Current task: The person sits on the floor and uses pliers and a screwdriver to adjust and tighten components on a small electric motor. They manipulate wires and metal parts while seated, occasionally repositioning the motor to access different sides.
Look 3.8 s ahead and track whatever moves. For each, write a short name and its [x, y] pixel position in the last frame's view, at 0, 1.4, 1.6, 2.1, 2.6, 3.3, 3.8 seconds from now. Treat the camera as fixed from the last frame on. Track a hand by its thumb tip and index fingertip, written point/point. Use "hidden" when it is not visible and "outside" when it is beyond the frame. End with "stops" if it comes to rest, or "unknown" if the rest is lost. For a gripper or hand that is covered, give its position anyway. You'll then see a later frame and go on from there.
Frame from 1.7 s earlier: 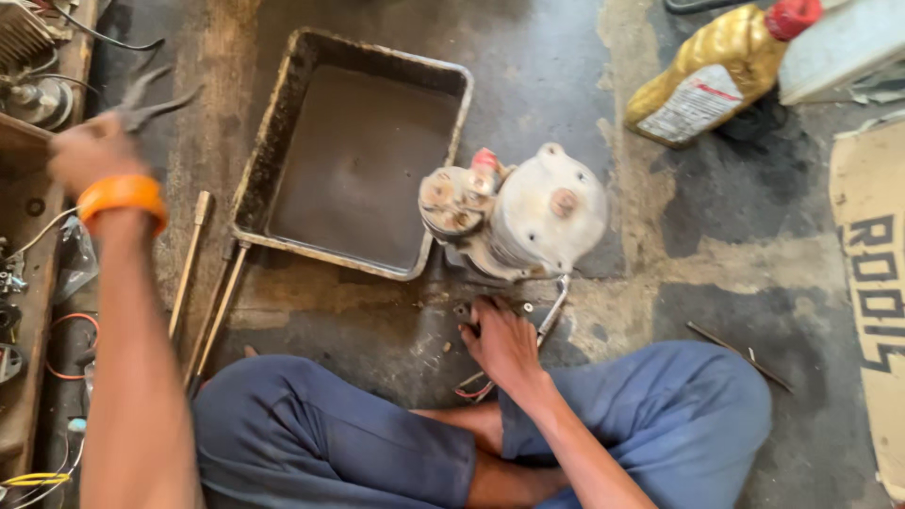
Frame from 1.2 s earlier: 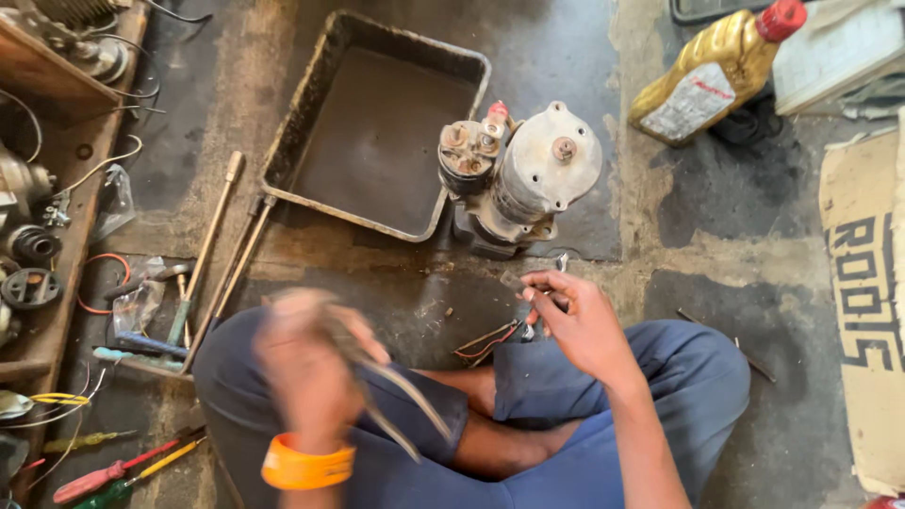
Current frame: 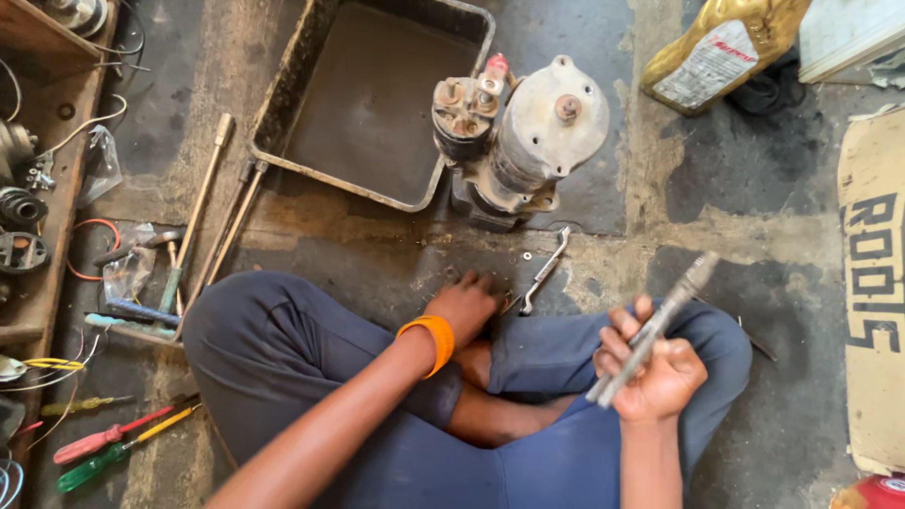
metal pliers: [655, 325] [626, 192] [629, 195] [629, 193] [626, 195] [628, 199] [617, 189]
left hand: [482, 314]/[492, 305] [552, 167]/[581, 114] [547, 170]/[581, 112] [550, 173]/[582, 105] [552, 173]/[586, 101] [567, 170]/[569, 144] [566, 169]/[572, 145]
right hand: [668, 351]/[642, 320] [577, 205]/[574, 207] [580, 206]/[580, 206] [590, 200]/[591, 200] [592, 199]/[595, 193] [593, 193]/[596, 194] [585, 184]/[587, 189]

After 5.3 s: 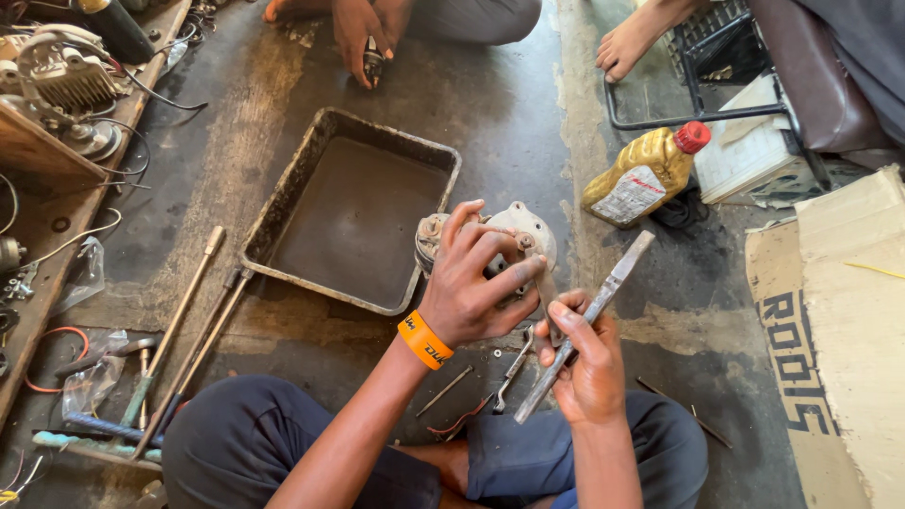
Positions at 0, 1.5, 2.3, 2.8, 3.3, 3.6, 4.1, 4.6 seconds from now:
metal pliers: [595, 308] [626, 314] [624, 324] [634, 319] [629, 319] [618, 315] stops
left hand: [529, 285]/[541, 263] [534, 284]/[537, 263] [534, 296]/[525, 188] [545, 290]/[540, 245] [542, 280]/[537, 271] stops
right hand: [562, 310]/[559, 309] [595, 317]/[577, 307] [574, 323]/[573, 314] [587, 314]/[584, 306] [590, 313]/[584, 313] [589, 312]/[581, 315] [582, 311]/[576, 316] [578, 311]/[573, 318]

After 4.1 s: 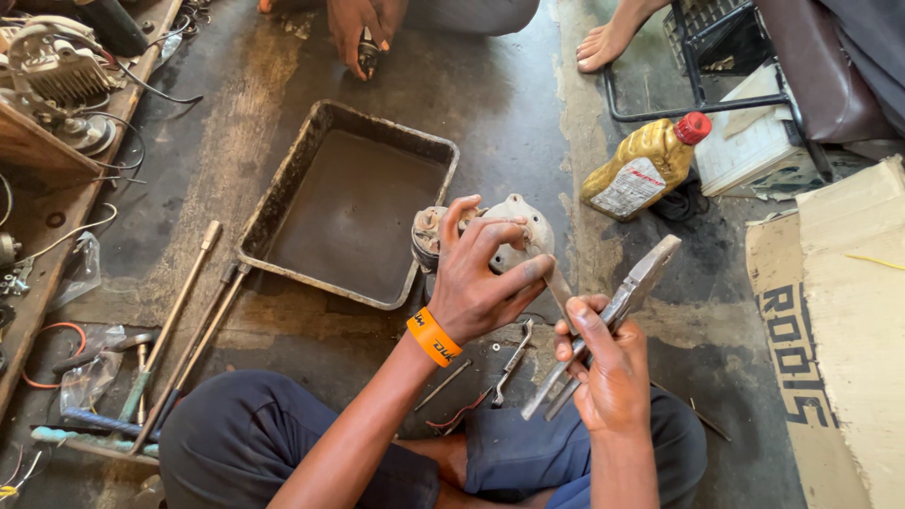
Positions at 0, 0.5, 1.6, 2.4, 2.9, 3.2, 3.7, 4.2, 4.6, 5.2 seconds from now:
metal pliers: [612, 314] [616, 313] [611, 311] [600, 317] [600, 313] [601, 313] [602, 314] [602, 315] [613, 328] [611, 385]
flat metal blade: [560, 288] [558, 286] [554, 288] [537, 276] [545, 285] [546, 285] [544, 285] [546, 288] [550, 301] [560, 296]
left hand: [541, 277]/[546, 262] [541, 276]/[542, 262] [543, 275]/[558, 260] [537, 282]/[517, 218] [537, 284]/[541, 265] [537, 283]/[540, 265] [536, 282]/[543, 262] [536, 282]/[547, 263] stops
right hand: [581, 306]/[575, 311] [578, 306]/[572, 312] [574, 299]/[572, 309] [557, 307]/[553, 313] [565, 304]/[562, 308] [562, 306]/[558, 310] [561, 306]/[560, 309] [563, 306]/[560, 309] [599, 334]/[584, 304] [600, 384]/[584, 370]

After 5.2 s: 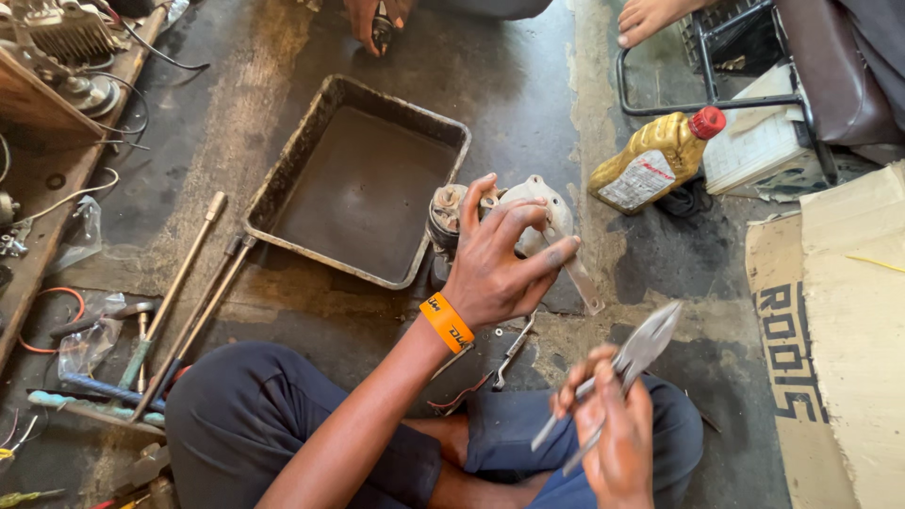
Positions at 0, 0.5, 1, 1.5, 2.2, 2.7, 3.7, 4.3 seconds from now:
metal pliers: [619, 370] [638, 291] [637, 294] [628, 296] [622, 316] [602, 351] [628, 295] [622, 297]
flat metal blade: [580, 279] [567, 257] [568, 259] [573, 271] [578, 280] [578, 281] [569, 271] [568, 272]
left hand: [554, 264]/[574, 244] [558, 269]/[560, 193] [561, 277]/[560, 194] [555, 265]/[567, 250] [557, 259]/[567, 247] [556, 258]/[569, 251] [557, 260]/[571, 250] [547, 257]/[579, 241]
right hand: [609, 369]/[593, 355] [592, 289]/[592, 282] [588, 292]/[589, 286] [586, 292]/[585, 287] [619, 314]/[595, 308] [585, 347]/[567, 345] [587, 296]/[581, 292] [585, 294]/[579, 292]

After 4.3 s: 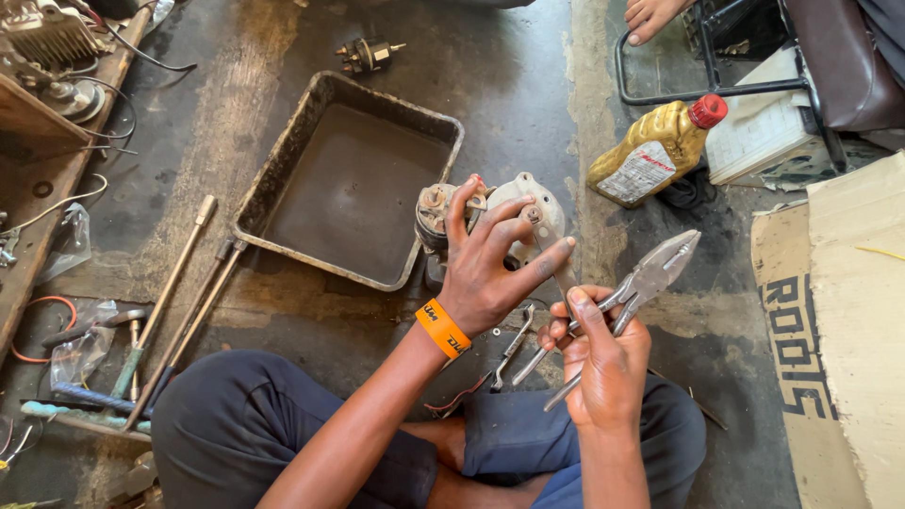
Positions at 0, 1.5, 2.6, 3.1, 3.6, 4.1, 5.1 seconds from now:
metal pliers: [621, 301] [610, 298] [618, 299] [613, 300] [630, 293] [614, 297] [642, 336]
flat metal blade: [563, 276] [567, 279] [561, 276] [560, 279] [562, 261] [562, 273] [575, 315]
left hand: [541, 261]/[573, 244] [543, 262]/[569, 243] [548, 268]/[559, 240] [544, 263]/[561, 239] [547, 267]/[534, 199] [539, 267]/[569, 247] [566, 323]/[589, 307]
right hand: [582, 298]/[576, 296] [573, 296]/[564, 294] [577, 298]/[567, 296] [572, 299]/[562, 299] [585, 293]/[578, 289] [574, 290]/[564, 288] [600, 343]/[588, 325]

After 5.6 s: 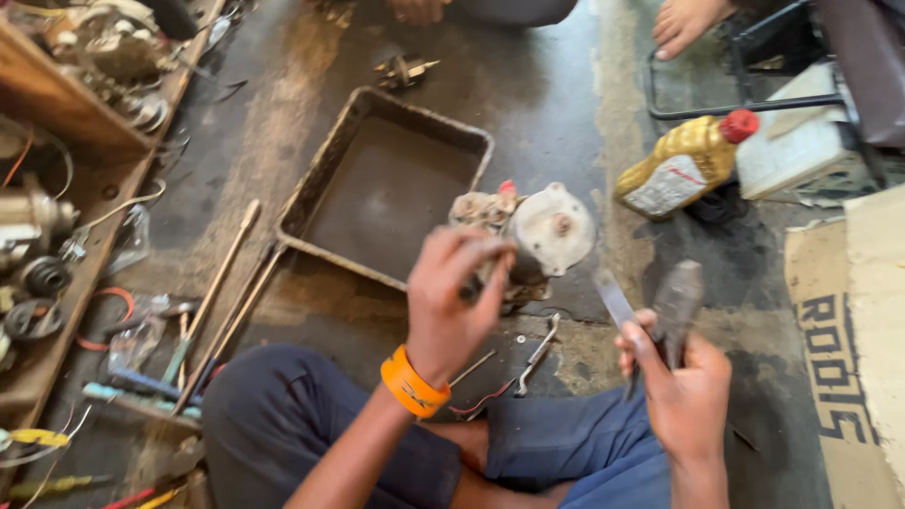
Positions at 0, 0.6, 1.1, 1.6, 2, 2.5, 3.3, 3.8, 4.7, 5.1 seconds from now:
metal pliers: [667, 332] [532, 364] [521, 345] [523, 344] [540, 337] [558, 358] [575, 314] [612, 337] stops
flat metal blade: [615, 301] hidden hidden [466, 340] [466, 340] [466, 340] hidden hidden hidden hidden
red-handled screwdriver: [130, 499] [130, 499] [130, 499] outside outside [373, 486] [549, 418] [594, 404] [560, 324] [537, 322]
left hand: [505, 265]/[505, 246] [511, 381]/[492, 357] [424, 369]/[414, 354] [142, 507]/[137, 485] outside outside/[361, 503] [561, 364]/[543, 344] [585, 352]/[589, 323] [502, 305]/[503, 295] [513, 404]/[496, 395]
right hand: [631, 331]/[631, 321] [546, 330]/[539, 326] [538, 315]/[537, 314] [550, 323]/[541, 318] [560, 318]/[549, 311] [565, 340]/[554, 338] [545, 337]/[574, 303] [604, 429]/[576, 408] [550, 323]/[556, 322] [573, 332]/[570, 336]

